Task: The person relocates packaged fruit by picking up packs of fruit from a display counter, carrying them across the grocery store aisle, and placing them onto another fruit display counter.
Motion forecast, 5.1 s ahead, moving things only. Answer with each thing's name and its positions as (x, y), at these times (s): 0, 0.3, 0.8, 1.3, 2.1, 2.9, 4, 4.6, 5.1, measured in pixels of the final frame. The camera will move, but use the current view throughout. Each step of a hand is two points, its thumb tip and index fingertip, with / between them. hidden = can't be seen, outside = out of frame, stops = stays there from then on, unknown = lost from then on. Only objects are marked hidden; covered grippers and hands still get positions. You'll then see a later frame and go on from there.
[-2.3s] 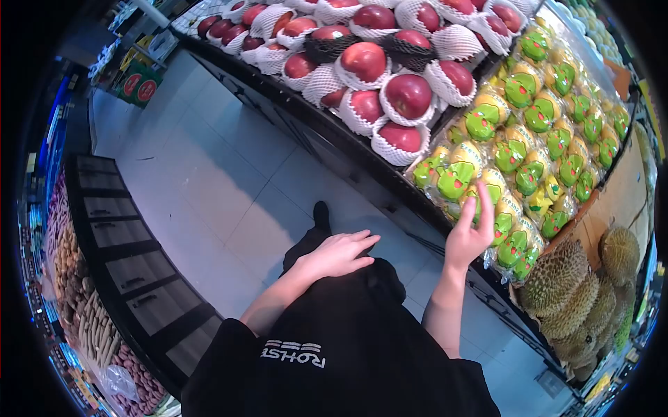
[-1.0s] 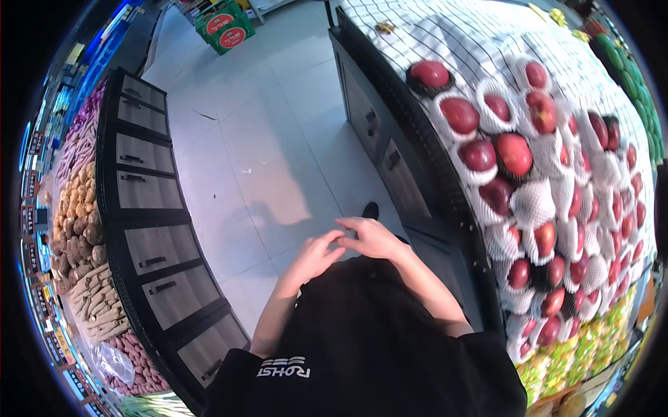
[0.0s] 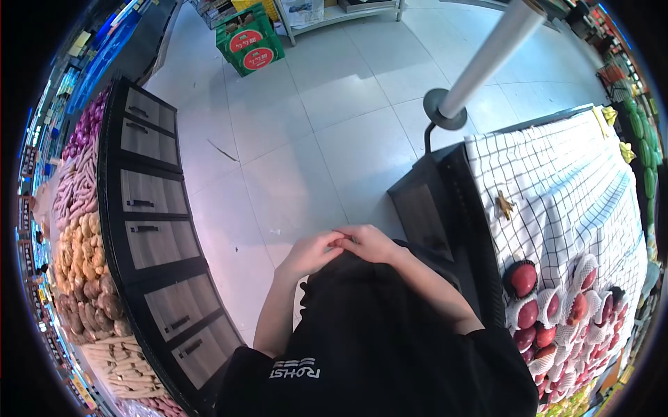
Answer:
left hand: (341, 251)/(344, 241) (323, 190)/(327, 181) (337, 78)/(340, 77) (391, 35)/(398, 38) (442, 20)/(445, 25) (516, 46)/(515, 49) (565, 63)/(565, 66) (581, 77)/(581, 79) (588, 74)/(586, 75)
right hand: (340, 243)/(335, 233) (326, 184)/(323, 177) (338, 87)/(337, 92) (392, 48)/(389, 54) (440, 28)/(438, 31) (511, 51)/(508, 52) (563, 65)/(561, 67) (580, 78)/(578, 79) (587, 73)/(584, 75)

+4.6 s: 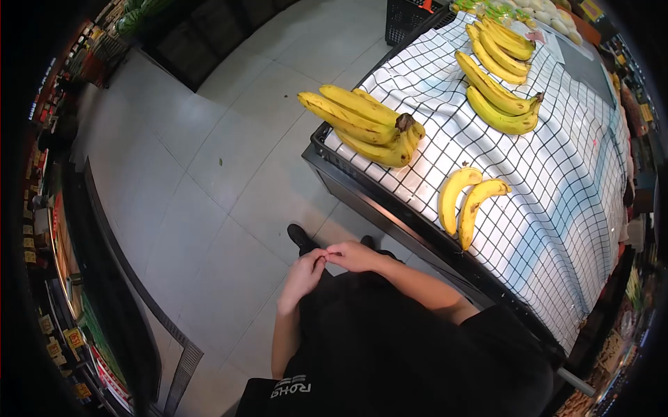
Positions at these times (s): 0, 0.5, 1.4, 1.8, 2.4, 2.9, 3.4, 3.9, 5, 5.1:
yellow fruit pack with green cartoon: hidden hidden hidden hidden hidden hidden (525, 16) (525, 16) (528, 27) (528, 30)
left hand: (323, 258)/(326, 254) (237, 206)/(240, 208) (248, 84)/(245, 87) (283, 63)/(278, 65) (307, 6)/(301, 9) outside outside outside (523, 19)/(531, 24) (524, 21)/(533, 28)
right hand: (327, 259)/(328, 259) (236, 212)/(243, 212) (245, 90)/(246, 94) (279, 66)/(282, 68) (304, 7)/(308, 11) outside outside (471, 3)/(474, 7) (495, 17)/(502, 27) (496, 17)/(503, 28)

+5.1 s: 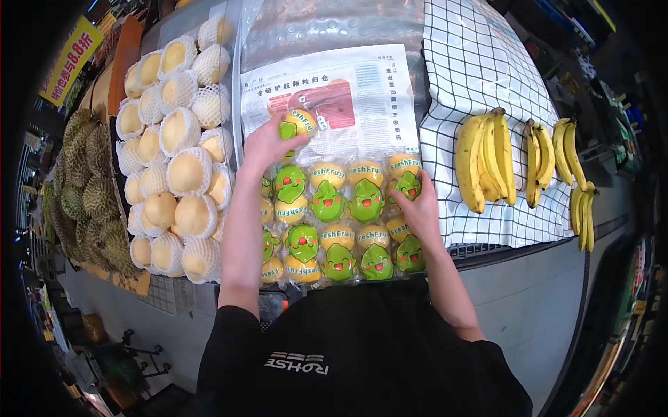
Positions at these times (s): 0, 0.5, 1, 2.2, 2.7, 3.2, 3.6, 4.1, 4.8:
yellow fruit pack with green cartoon: (293, 128) (278, 178) (330, 216) (358, 203) (358, 205) (356, 206) (331, 228) (318, 216) (336, 210)
yellow fruit pack with green cartoon: (405, 178) (405, 181) (407, 179) (403, 185) (406, 185) (403, 203) (378, 218) (409, 188) (405, 179)
left hand: (305, 137)/(285, 119) (242, 174)/(275, 152) (318, 205)/(330, 196) (358, 195)/(349, 177) (357, 193)/(348, 176) (356, 194)/(351, 178) (314, 219)/(334, 211) (298, 203)/(318, 196) (326, 194)/(337, 193)
right hand: (395, 192)/(418, 170) (396, 192)/(422, 170) (400, 186)/(422, 172) (393, 184)/(403, 170) (397, 180)/(406, 171) (406, 192)/(401, 185) (377, 213)/(374, 203) (402, 180)/(409, 170) (394, 191)/(422, 167)

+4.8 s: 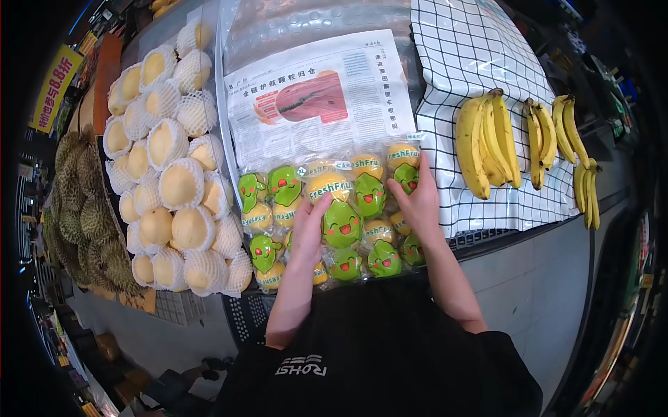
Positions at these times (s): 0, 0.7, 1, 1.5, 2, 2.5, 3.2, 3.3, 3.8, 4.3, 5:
yellow fruit pack with green cartoon: (336, 208) (346, 205) (331, 218) (355, 257) (300, 262) (347, 278) (365, 273) (365, 272) (347, 276) (347, 275) (386, 284)
yellow fruit pack with green cartoon: (368, 187) (379, 178) (389, 189) (380, 250) (442, 258) (410, 273) (429, 282) (428, 281) (411, 289) (409, 287) (469, 301)
left hand: (323, 193)/(335, 190) (335, 186)/(355, 185) (304, 197)/(341, 187) (340, 237)/(364, 223) (272, 252)/(307, 234) (347, 280)/(347, 260) (362, 266)/(366, 251) (361, 266)/(366, 251) (348, 276)/(350, 258) (344, 272)/(350, 255) (387, 283)/(390, 265)
right hand: (394, 184)/(422, 156) (373, 195)/(388, 163) (383, 201)/(402, 164) (403, 220)/(397, 195) (468, 229)/(436, 215) (393, 277)/(391, 246) (424, 253)/(409, 240) (423, 251)/(408, 240) (395, 268)/(394, 244) (404, 261)/(397, 246) (440, 275)/(432, 255)

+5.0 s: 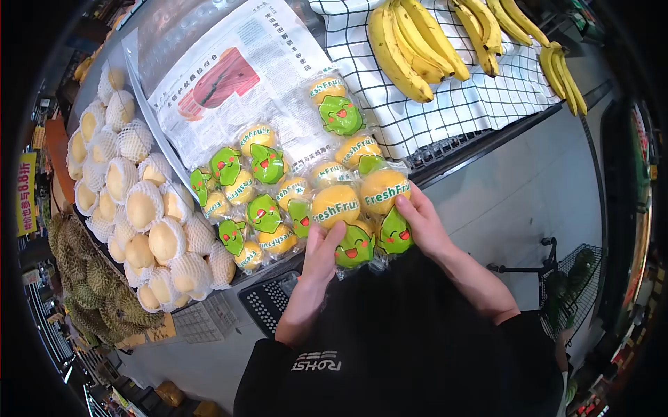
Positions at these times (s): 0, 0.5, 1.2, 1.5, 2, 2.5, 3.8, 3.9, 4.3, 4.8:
yellow fruit pack with green cartoon: (343, 226) (463, 214) (536, 199) (549, 173) (587, 123) (603, 118) (574, 38) (569, 29) outside outside
yellow fruit pack with green cartoon: (388, 211) (496, 205) (554, 199) (568, 176) (601, 135) (607, 126) (574, 38) (567, 29) outside outside
left hand: (342, 224)/(344, 204) (458, 206)/(456, 190) (544, 199)/(535, 182) (557, 174)/(546, 158) (593, 131)/(583, 114) (606, 119)/(598, 109) (575, 36)/(569, 33) (570, 27)/(565, 25) outside outside
right hand: (396, 197)/(384, 178) (506, 192)/(489, 179) (562, 192)/(550, 179) (574, 171)/(563, 160) (603, 138)/(597, 127) (612, 124)/(603, 116) (572, 30)/(566, 31) (565, 21)/(559, 23) outside outside

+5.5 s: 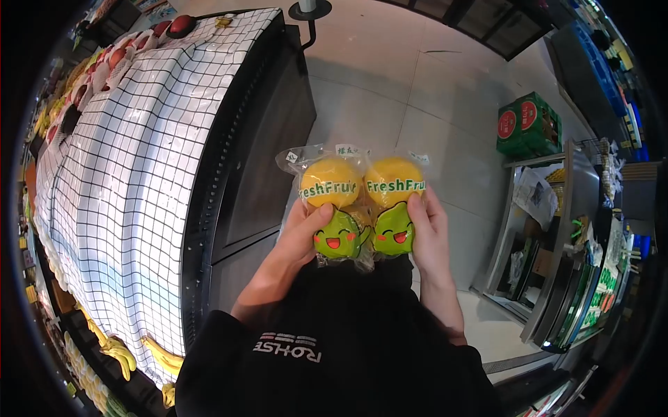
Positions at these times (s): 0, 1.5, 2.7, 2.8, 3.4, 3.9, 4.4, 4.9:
yellow fruit pack with green cartoon: (333, 205) outside outside outside outside outside (132, 12) (104, 37)
yellow fruit pack with green cartoon: (394, 204) outside outside outside outside outside (135, 9) (106, 34)
left hand: (327, 207)/(344, 183) outside outside outside outside outside/(149, 1) (128, 14)/(126, 19) (102, 38)/(99, 46)
right hand: (409, 197)/(403, 173) outside outside outside outside outside (133, 9)/(131, 14) (104, 33)/(103, 39)

